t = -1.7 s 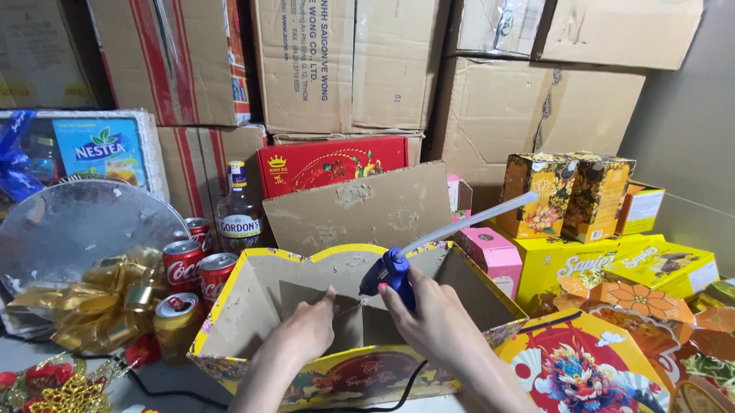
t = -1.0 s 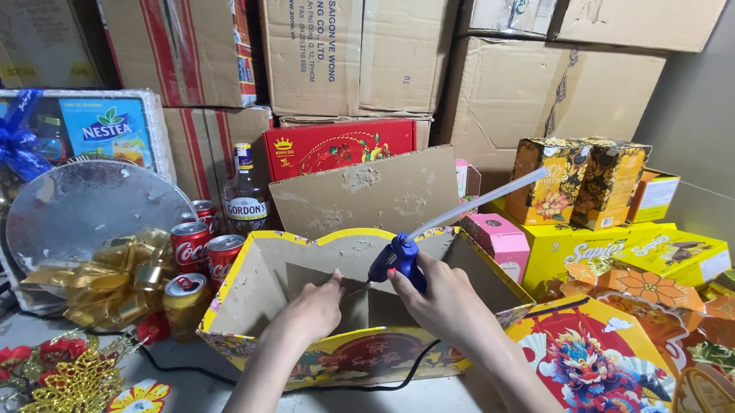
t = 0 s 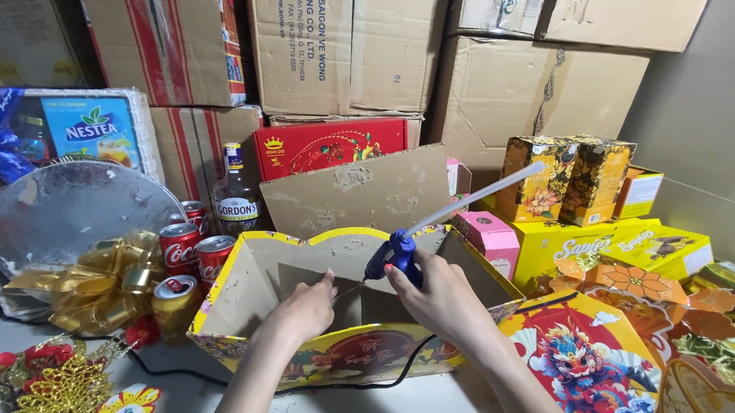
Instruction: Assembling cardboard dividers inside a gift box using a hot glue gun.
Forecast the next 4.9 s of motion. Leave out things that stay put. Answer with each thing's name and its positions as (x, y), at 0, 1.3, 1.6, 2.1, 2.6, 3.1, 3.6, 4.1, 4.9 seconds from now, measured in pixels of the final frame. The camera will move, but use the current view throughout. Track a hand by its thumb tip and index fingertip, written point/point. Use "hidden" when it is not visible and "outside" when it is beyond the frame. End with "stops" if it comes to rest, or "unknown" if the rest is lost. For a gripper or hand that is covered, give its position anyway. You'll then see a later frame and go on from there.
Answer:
left hand: (323, 305)/(329, 271) (323, 296)/(326, 278) (326, 291)/(326, 276) (330, 291)/(329, 277) (329, 293)/(329, 279) (320, 300)/(326, 277) stops

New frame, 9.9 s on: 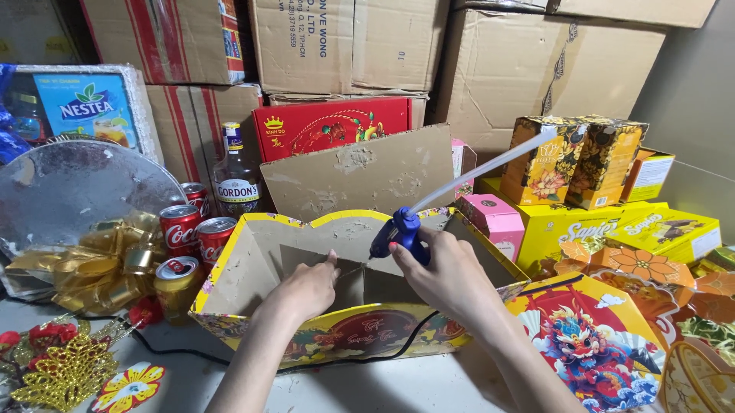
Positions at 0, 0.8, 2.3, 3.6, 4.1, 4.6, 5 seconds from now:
left hand: (322, 273)/(329, 261) (319, 274)/(329, 258) (321, 280)/(328, 261) (326, 270)/(327, 273) (329, 267)/(328, 270) (328, 266)/(326, 277) (327, 264)/(323, 278)
right hand: (395, 246)/(403, 255) (385, 250)/(394, 258) (392, 251)/(404, 266) (390, 249)/(402, 267) stops

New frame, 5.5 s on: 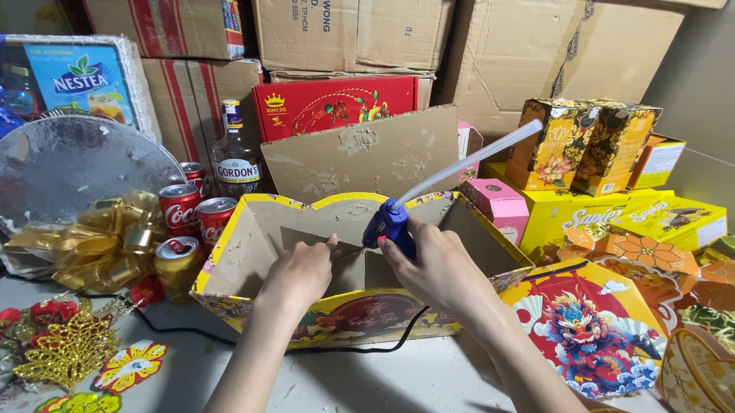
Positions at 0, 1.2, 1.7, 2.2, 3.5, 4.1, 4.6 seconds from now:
right hand: (383, 240)/(395, 249) (390, 233)/(398, 243) (387, 235)/(398, 242) (390, 233)/(401, 238) (390, 230)/(401, 241) (394, 231)/(407, 239) (391, 225)/(403, 240)

